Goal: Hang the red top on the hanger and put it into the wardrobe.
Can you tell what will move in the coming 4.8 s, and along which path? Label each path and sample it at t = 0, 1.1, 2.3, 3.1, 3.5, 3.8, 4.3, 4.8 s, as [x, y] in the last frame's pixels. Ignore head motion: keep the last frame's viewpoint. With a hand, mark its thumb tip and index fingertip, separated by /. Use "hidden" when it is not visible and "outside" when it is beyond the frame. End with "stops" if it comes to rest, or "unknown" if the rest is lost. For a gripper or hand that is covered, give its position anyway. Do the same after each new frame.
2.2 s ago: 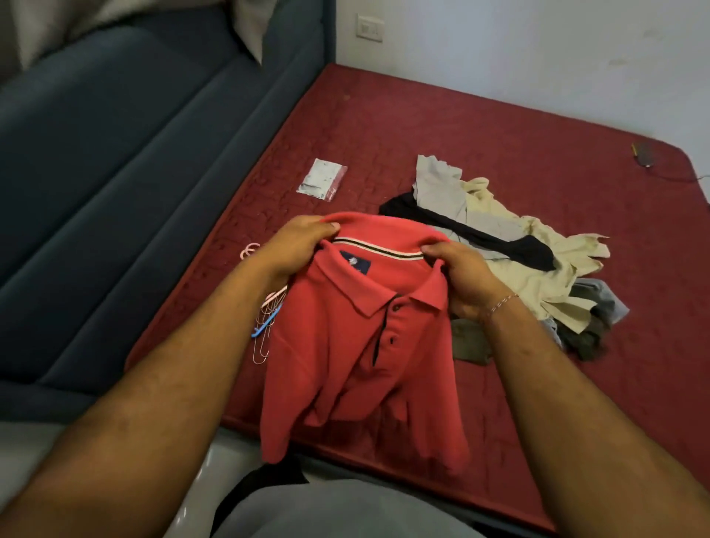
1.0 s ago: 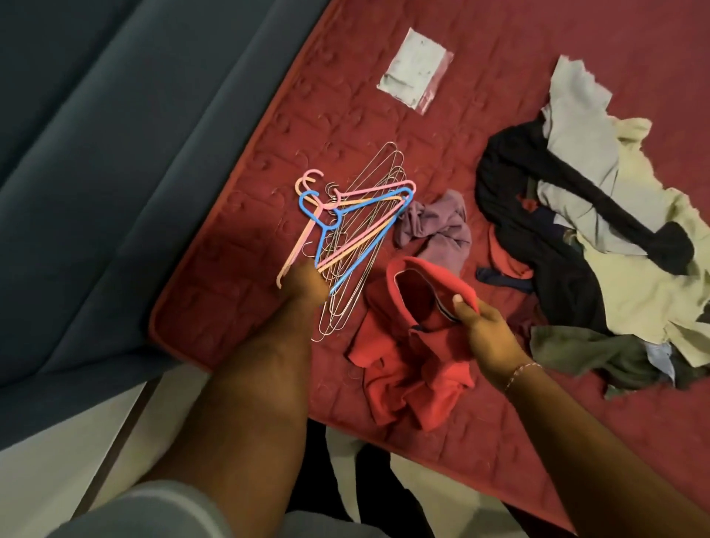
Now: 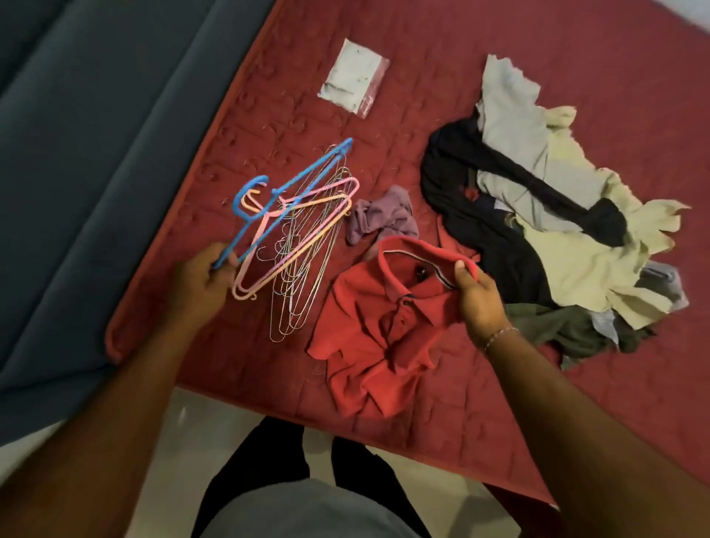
red polo shirt: [386, 327] [530, 389] [553, 384] [541, 355] [560, 399] [621, 414] hidden hidden
blue plastic hanger: [280, 202] hidden outside outside outside outside hidden hidden
left hand: [225, 265]/[234, 267] [472, 286]/[529, 316] [554, 291]/[581, 303] [573, 220]/[552, 226] outside/[696, 301] outside/[692, 284] unknown
right hand: [454, 266]/[443, 265] [688, 306]/[650, 290] outside [694, 334]/[673, 334] [702, 329]/[671, 299] outside unknown

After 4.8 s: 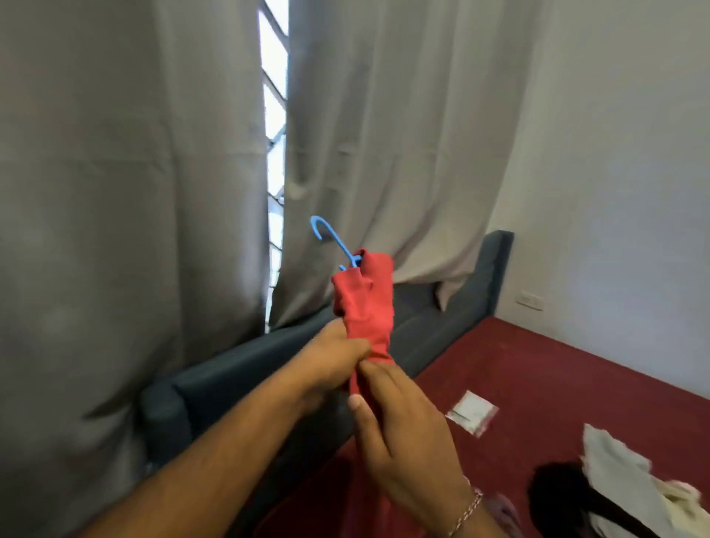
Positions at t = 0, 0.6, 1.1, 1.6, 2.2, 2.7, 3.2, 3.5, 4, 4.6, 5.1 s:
red polo shirt: [366, 327] [14, 495] hidden hidden hidden hidden hidden hidden hidden hidden hidden
blue plastic hanger: [352, 261] outside hidden hidden hidden hidden hidden hidden hidden hidden hidden
left hand: [376, 355]/[383, 350] outside unknown
right hand: [355, 395]/[352, 364] [165, 306]/[147, 311] unknown

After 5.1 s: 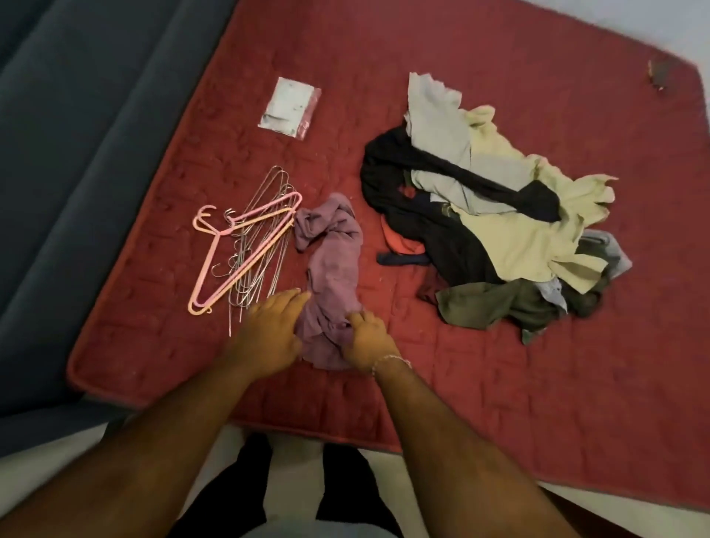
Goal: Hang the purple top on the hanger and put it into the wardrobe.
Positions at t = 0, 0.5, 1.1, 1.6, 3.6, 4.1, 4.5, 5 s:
purple polo shirt: [331, 277] [330, 274] [353, 280] [371, 243] [457, 251] [365, 248] [369, 236] [362, 225]
left hand: [296, 342]/[305, 294] [313, 327]/[301, 307] [347, 274]/[361, 262] [294, 251]/[303, 263] [389, 295]/[393, 294] [391, 156]/[394, 145] [417, 138]/[425, 132] [350, 193]/[361, 200]
right hand: [344, 345]/[349, 319] [329, 318]/[329, 310] [391, 252]/[378, 269] [387, 218]/[370, 208] unknown

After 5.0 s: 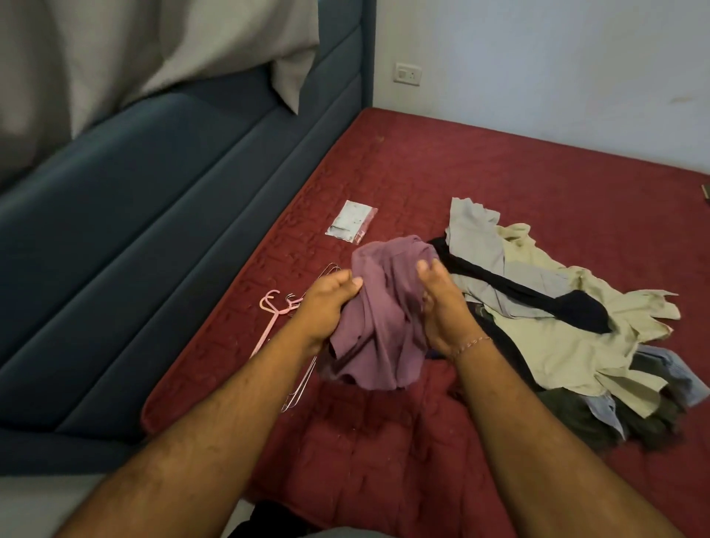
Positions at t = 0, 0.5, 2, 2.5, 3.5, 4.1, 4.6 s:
purple polo shirt: [383, 313] [370, 343] [278, 394] [247, 382] [234, 369] [240, 374] [249, 362]
pink plastic hanger: [277, 318] [277, 318] [277, 318] [263, 309] [294, 306] [316, 328] [333, 322]
left hand: [361, 284]/[370, 290] [324, 264]/[320, 253] [277, 360]/[272, 367] [220, 352]/[208, 364] [203, 347]/[210, 341] [215, 348]/[226, 339] [227, 333]/[237, 318]
right hand: [415, 257]/[406, 253] [398, 290]/[389, 284] [311, 351]/[301, 355] [264, 341]/[270, 337] [258, 328]/[260, 322] [253, 348]/[263, 338] [325, 352]/[318, 359]

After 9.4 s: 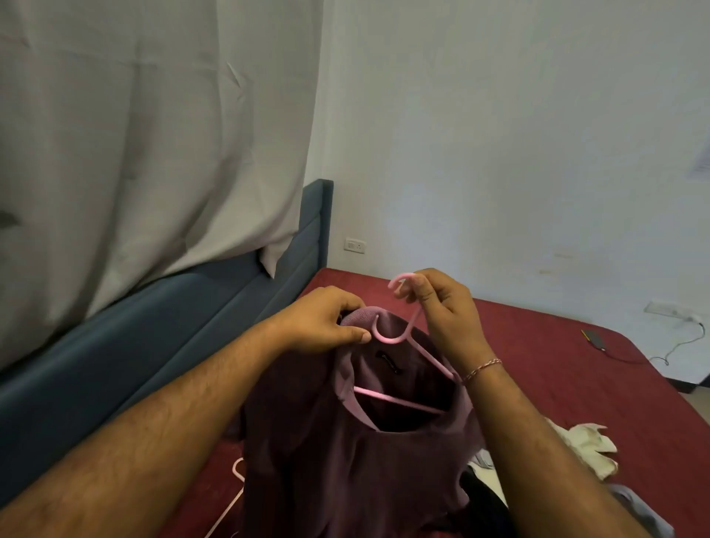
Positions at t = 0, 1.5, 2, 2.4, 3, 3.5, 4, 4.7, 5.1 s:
purple polo shirt: [355, 449] outside hidden hidden hidden hidden hidden hidden hidden
pink plastic hanger: [402, 361] outside hidden hidden hidden hidden hidden hidden hidden
left hand: [370, 335]/[362, 333] outside unknown
right hand: [409, 275]/[395, 284] [279, 333]/[254, 325] unknown

